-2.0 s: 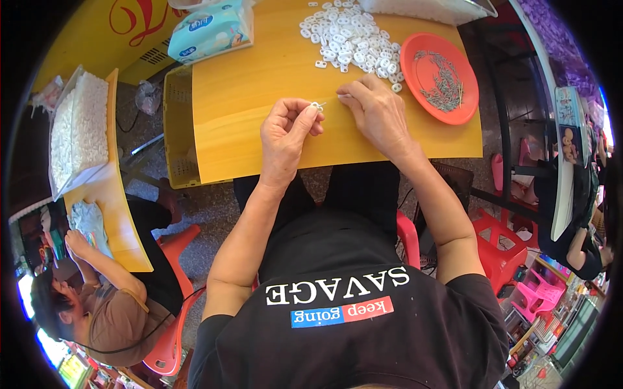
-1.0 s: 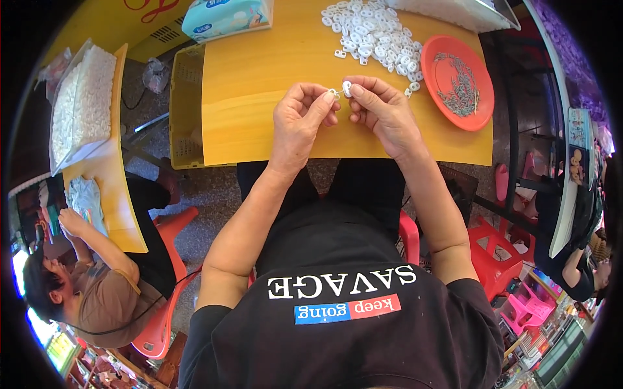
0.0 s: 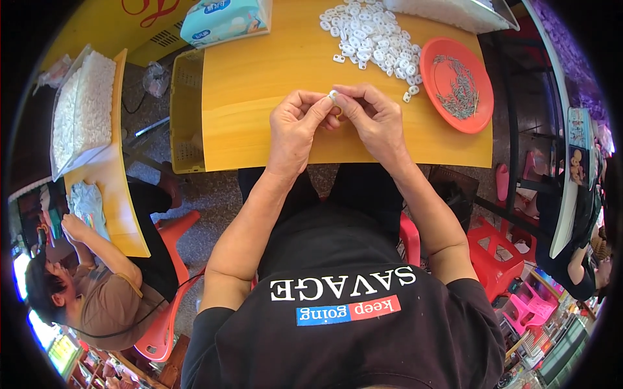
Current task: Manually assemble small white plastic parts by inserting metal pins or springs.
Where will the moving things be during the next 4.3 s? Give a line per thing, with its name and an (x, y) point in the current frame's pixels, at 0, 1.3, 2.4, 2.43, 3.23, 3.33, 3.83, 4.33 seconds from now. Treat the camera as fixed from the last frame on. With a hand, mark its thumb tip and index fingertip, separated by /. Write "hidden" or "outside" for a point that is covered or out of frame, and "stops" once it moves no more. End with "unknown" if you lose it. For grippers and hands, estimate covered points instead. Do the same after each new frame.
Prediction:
white oval plastic shell: (334, 94) (319, 111) hidden hidden hidden hidden hidden hidden
small white plastic insert: hidden hidden (372, 99) (372, 100) (366, 108) (366, 108) (362, 112) (362, 113)
left hand: (327, 99)/(328, 99) (324, 117)/(332, 108) (338, 113)/(342, 95) (341, 114)/(345, 96) (356, 108)/(359, 102) (359, 110)/(362, 104) (352, 110)/(356, 105) (353, 111)/(356, 107)
right hand: (340, 97)/(336, 91) (329, 115)/(319, 78) (379, 109)/(380, 103) (378, 108)/(379, 102) (374, 115)/(377, 107) (376, 117)/(378, 110) (456, 80)/(457, 79) (448, 78)/(453, 79)

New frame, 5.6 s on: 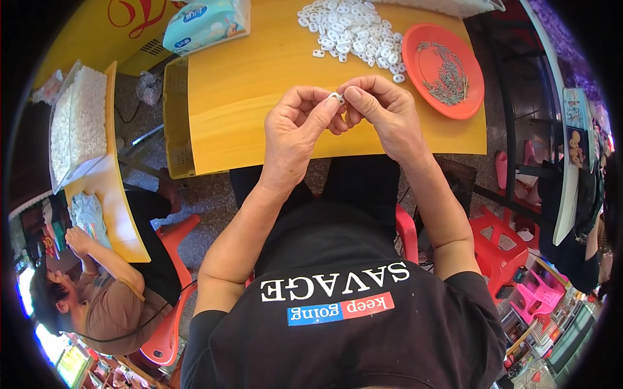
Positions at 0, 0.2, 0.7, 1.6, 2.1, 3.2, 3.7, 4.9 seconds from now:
small white plastic insert: (337, 97) (336, 98) (333, 99) (337, 94) (337, 95) (339, 98) (333, 89) (319, 89)
thin metal spring: (344, 97) (343, 97) (338, 98) (343, 93) hidden (344, 98) (340, 89) (324, 88)
right hand: (353, 91)/(341, 92) (351, 92)/(341, 93) (347, 97)/(347, 97) (354, 89)/(344, 92) (349, 93)/(344, 96) (349, 98)/(354, 99) (349, 92)/(350, 91) (350, 66)/(348, 60)

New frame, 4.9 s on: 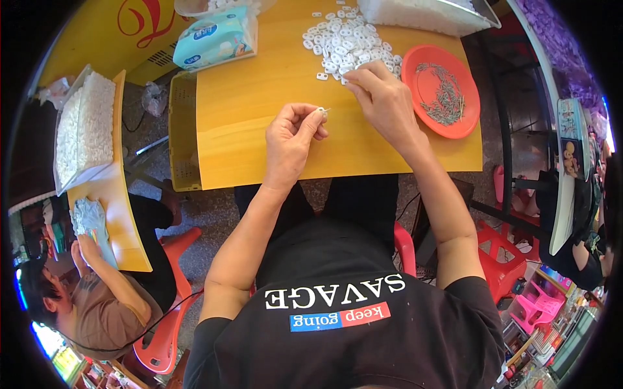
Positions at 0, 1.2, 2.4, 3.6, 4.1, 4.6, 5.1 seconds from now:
white oval plastic shell: hidden (331, 85) (336, 93) (341, 97) (337, 101) (330, 107) (329, 106)
right hand: (352, 88)/(350, 82) (336, 89)/(339, 81) (342, 97)/(338, 91) (352, 97)/(344, 90) (348, 102)/(340, 92) (339, 108)/(333, 100) (338, 108)/(332, 100)

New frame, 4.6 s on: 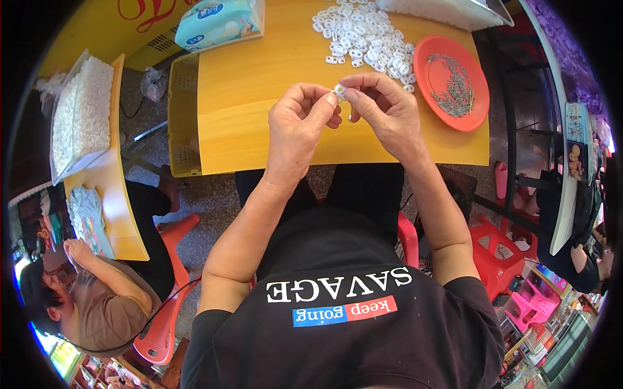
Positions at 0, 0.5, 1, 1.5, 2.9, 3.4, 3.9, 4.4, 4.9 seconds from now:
white oval plastic shell: (341, 91) (340, 90) (341, 110) (322, 111) hidden hidden hidden hidden hidden
small white plastic insert: (350, 119) (350, 119) hidden hidden hidden hidden (353, 106) (354, 104) (359, 112)
left hand: (332, 95)/(332, 96) (333, 96)/(333, 96) (340, 115)/(356, 102) (327, 116)/(342, 107) (322, 117)/(325, 99) (324, 115)/(328, 100) (342, 117)/(342, 107) (345, 111)/(346, 102) (352, 113)/(352, 108)
right hand: (351, 92)/(344, 84) (349, 92)/(343, 84) (351, 106)/(341, 70) (334, 109)/(326, 72) (351, 124)/(355, 118) (353, 124)/(356, 117) (357, 103)/(352, 98) (360, 108)/(352, 104) (441, 86)/(441, 82)

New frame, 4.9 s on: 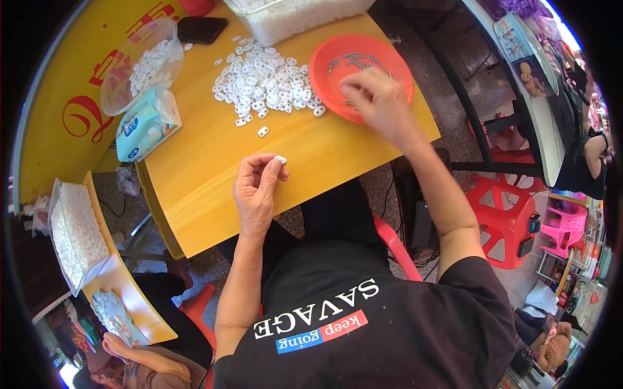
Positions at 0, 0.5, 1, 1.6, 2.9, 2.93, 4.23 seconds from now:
small white plastic insert: (280, 159) (284, 161) (286, 162) (285, 161) (264, 159) (265, 159) (257, 155)
left hand: (276, 162)/(275, 157) (279, 164)/(278, 159) (281, 165)/(280, 160) (281, 164)/(279, 159) (260, 165)/(262, 160) (261, 166)/(262, 161) (255, 159)/(257, 158)
right hand: (348, 91)/(347, 86) (353, 67)/(353, 62) (352, 61)/(355, 58) (358, 65)/(355, 61) (275, 145)/(271, 150) (275, 145)/(271, 150) (270, 142)/(263, 143)

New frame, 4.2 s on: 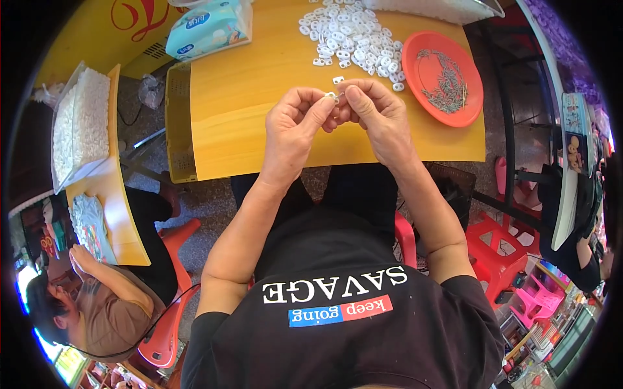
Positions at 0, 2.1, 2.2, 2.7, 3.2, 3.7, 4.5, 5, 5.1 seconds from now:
small white plastic insert: (332, 97) (312, 102) (313, 102) (322, 96) (317, 95) (325, 101) stops
white oval plastic shell: hidden (352, 62) (349, 66) (334, 86) (335, 86) (335, 85) (341, 90) stops
thin metal spring: (340, 94) (318, 98) (320, 97) (328, 93) (325, 90) (332, 95) hidden hidden hidden
left hand: (329, 100)/(328, 101) (307, 105)/(308, 106) (309, 104)/(310, 104) (321, 99)/(320, 100) (315, 98)/(315, 98) (323, 107)/(321, 100) stops
right hand: (352, 90)/(340, 89) (361, 61)/(355, 60) (360, 64)/(352, 65) (347, 85)/(335, 81) (348, 86)/(336, 80) (347, 89)/(339, 81) stops

